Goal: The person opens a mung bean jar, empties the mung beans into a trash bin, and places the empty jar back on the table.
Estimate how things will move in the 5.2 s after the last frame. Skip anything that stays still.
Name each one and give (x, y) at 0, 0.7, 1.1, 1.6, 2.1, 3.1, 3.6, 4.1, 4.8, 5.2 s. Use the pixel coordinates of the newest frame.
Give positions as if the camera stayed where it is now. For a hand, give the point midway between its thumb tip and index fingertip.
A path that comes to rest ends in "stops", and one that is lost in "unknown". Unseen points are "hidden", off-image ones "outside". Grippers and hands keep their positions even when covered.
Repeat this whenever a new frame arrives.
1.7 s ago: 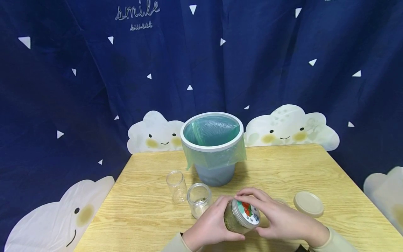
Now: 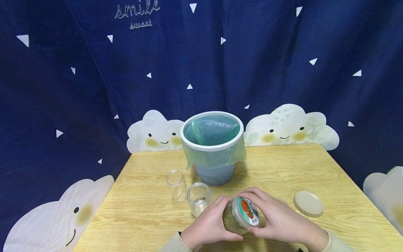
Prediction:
clear plastic mung bean jar: (234, 218) (235, 220) (235, 220) (235, 220) (235, 220) (235, 218) (236, 212) (234, 207) stops
round lid with tomato label: (247, 212) (248, 216) (248, 215) (247, 213) (248, 215) (251, 213) (257, 201) (263, 196) (260, 208) (259, 212)
right hand: (243, 211) (248, 216) (243, 216) (242, 212) (243, 216) (248, 214) (253, 202) (258, 195) (254, 207) (253, 214)

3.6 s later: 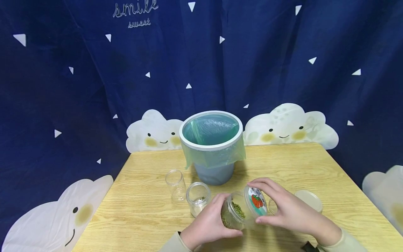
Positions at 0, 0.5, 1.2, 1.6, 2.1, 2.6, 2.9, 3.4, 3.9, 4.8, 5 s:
clear plastic mung bean jar: (235, 211) (234, 207) (232, 206) (233, 206) (234, 208) (234, 208) (234, 209) (233, 208) (225, 199) (215, 187) (215, 185)
round lid with tomato label: (256, 201) (262, 195) (259, 207) (258, 212) (257, 217) stops
left hand: (240, 213) (237, 209) (235, 208) (236, 208) (237, 209) (237, 210) (237, 210) (236, 210) (229, 201) (219, 188) (218, 187)
right hand: (252, 202) (257, 195) (253, 207) (252, 213) (253, 220) (252, 221) (252, 222) (252, 222) (250, 214) (255, 177) (256, 165)

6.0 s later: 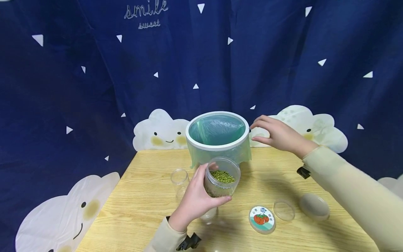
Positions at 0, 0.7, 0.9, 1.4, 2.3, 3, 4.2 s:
clear plastic mung bean jar: (222, 179) (223, 180) (224, 180) (223, 180) (199, 158) (187, 137) (185, 125)
right hand: (253, 134) (245, 135) stops

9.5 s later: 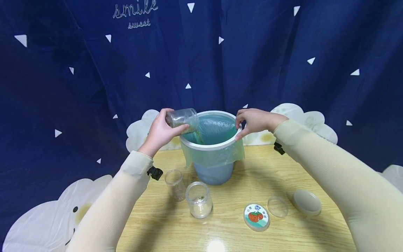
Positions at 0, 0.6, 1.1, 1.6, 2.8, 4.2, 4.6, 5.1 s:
clear plastic mung bean jar: (183, 120) (183, 120) (183, 120) (184, 120) (186, 122) (188, 121) (190, 123) (192, 124)
left hand: (182, 119) (182, 118) (182, 117) (183, 117) (186, 115) (188, 114) (191, 115) (194, 118)

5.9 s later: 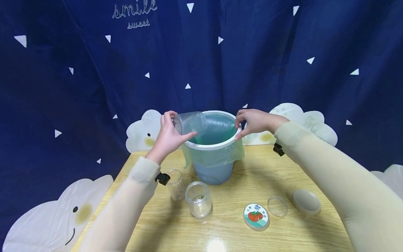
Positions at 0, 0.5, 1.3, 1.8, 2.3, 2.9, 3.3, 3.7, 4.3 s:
clear plastic mung bean jar: (190, 125) (186, 125) (192, 129) (205, 149) (217, 171) (229, 197) (230, 208) (229, 212) (228, 215)
left hand: (188, 123) (184, 123) (190, 135) (207, 151) (221, 173) (233, 198) (233, 210) (232, 214) (230, 219)
right hand: (239, 135) (237, 134) (248, 132) (256, 150) (263, 168) (264, 184) (261, 192) (260, 200) (263, 202)

